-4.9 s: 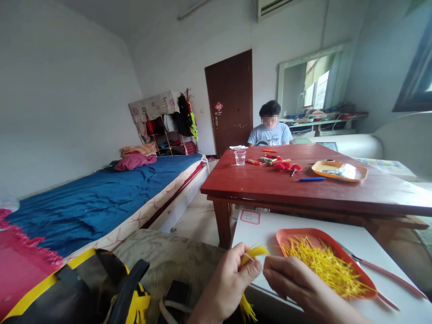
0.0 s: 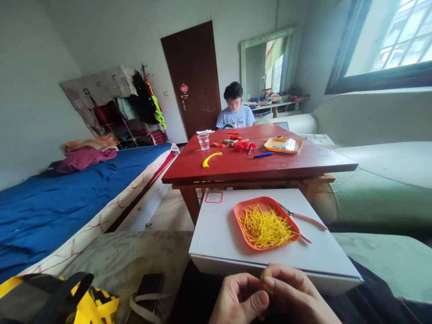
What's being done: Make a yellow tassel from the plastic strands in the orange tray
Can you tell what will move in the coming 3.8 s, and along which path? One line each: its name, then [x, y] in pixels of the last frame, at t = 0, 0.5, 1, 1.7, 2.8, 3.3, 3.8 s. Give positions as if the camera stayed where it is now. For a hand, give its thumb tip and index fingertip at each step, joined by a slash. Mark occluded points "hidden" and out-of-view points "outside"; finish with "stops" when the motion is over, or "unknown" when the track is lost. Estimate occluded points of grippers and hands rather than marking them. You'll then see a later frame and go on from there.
single yellow plastic strand: [265, 282] [265, 282] [266, 285] hidden [268, 282] [263, 279] [265, 290]
left hand: [266, 297]/[269, 298] [266, 300]/[260, 297] [265, 294]/[261, 303] [267, 311]/[267, 320] [265, 285]/[263, 294] [265, 287]/[264, 282] [261, 287]/[262, 293]
right hand: [267, 280]/[269, 286] [268, 285]/[270, 294] [266, 287]/[267, 296] [293, 319]/[272, 319] unknown

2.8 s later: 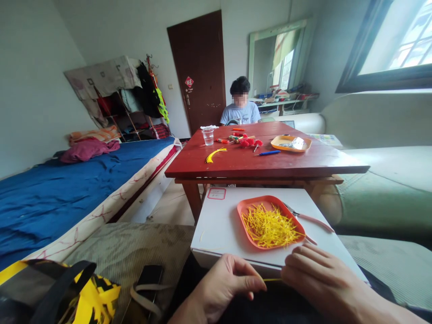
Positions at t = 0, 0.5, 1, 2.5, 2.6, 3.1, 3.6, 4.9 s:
single yellow plastic strand: [271, 280] [267, 277] [268, 289] [260, 271] [259, 270] [260, 274] [261, 277] [256, 280]
left hand: [269, 283]/[266, 291] [269, 286]/[268, 280] [265, 285]/[265, 290] [262, 273]/[258, 284] [261, 274]/[258, 286] [263, 312]/[269, 313] [253, 276]/[250, 287] [251, 279]/[258, 284]

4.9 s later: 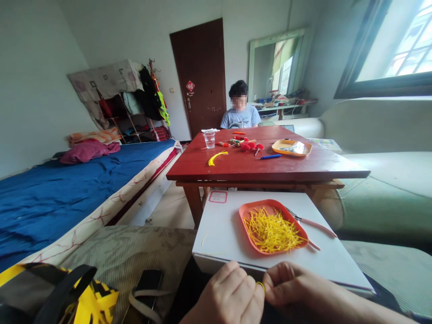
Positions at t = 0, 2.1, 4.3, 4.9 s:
blue-handled craft tool: [270, 157] hidden hidden [359, 236]
single yellow plastic strand: [261, 286] [256, 275] [261, 273] [241, 269]
left hand: [256, 286]/[262, 291] [261, 276]/[259, 290] [259, 276]/[257, 291] [238, 276]/[235, 293]

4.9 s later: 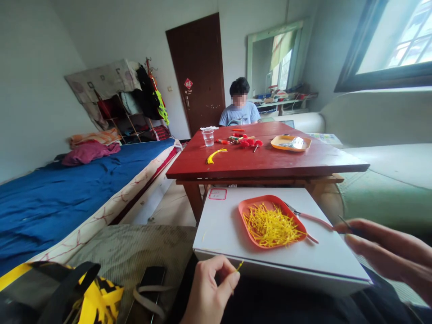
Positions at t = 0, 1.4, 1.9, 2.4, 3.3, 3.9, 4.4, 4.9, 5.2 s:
pink-handled pliers: [308, 220] hidden hidden [349, 239] [296, 216] [300, 215] stops
blue-handled craft tool: [352, 230] hidden hidden [375, 257] [310, 219] [308, 245] [305, 282] [306, 275] [307, 274]
single yellow plastic strand: [240, 266] [266, 287] [260, 265] [254, 247] hidden hidden hidden hidden hidden
single yellow plastic strand: hidden hidden hidden hidden hidden [254, 266] [261, 273] [268, 277] [275, 290]
left hand: [237, 273]/[234, 290] [268, 292]/[259, 312] unknown

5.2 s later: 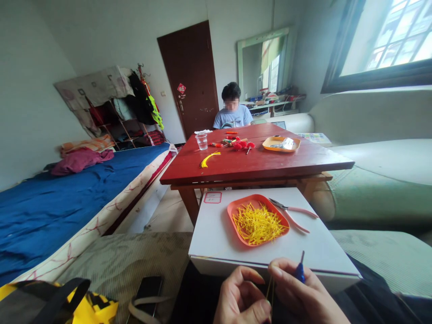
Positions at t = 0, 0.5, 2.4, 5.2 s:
blue-handled craft tool: [300, 272] [294, 284] hidden hidden
single yellow plastic strand: [271, 290] hidden [271, 288] [259, 281]
left hand: [273, 303]/[263, 284] [268, 291]/[264, 301] [264, 289]/[261, 306] [257, 282]/[260, 290]
right hand: [273, 267]/[275, 279] [266, 283]/[270, 296] unknown

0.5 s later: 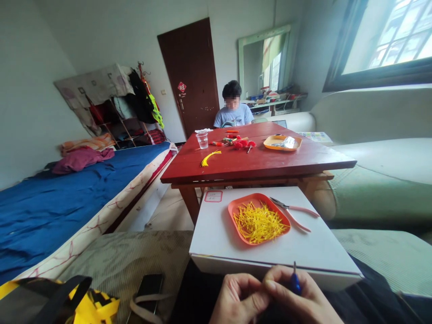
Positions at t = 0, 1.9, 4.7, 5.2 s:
single yellow plastic strand: hidden [272, 287] [261, 279] [253, 264]
left hand: [269, 290]/[265, 299] [265, 287]/[262, 305] [258, 281]/[261, 288] [256, 263]/[258, 280]

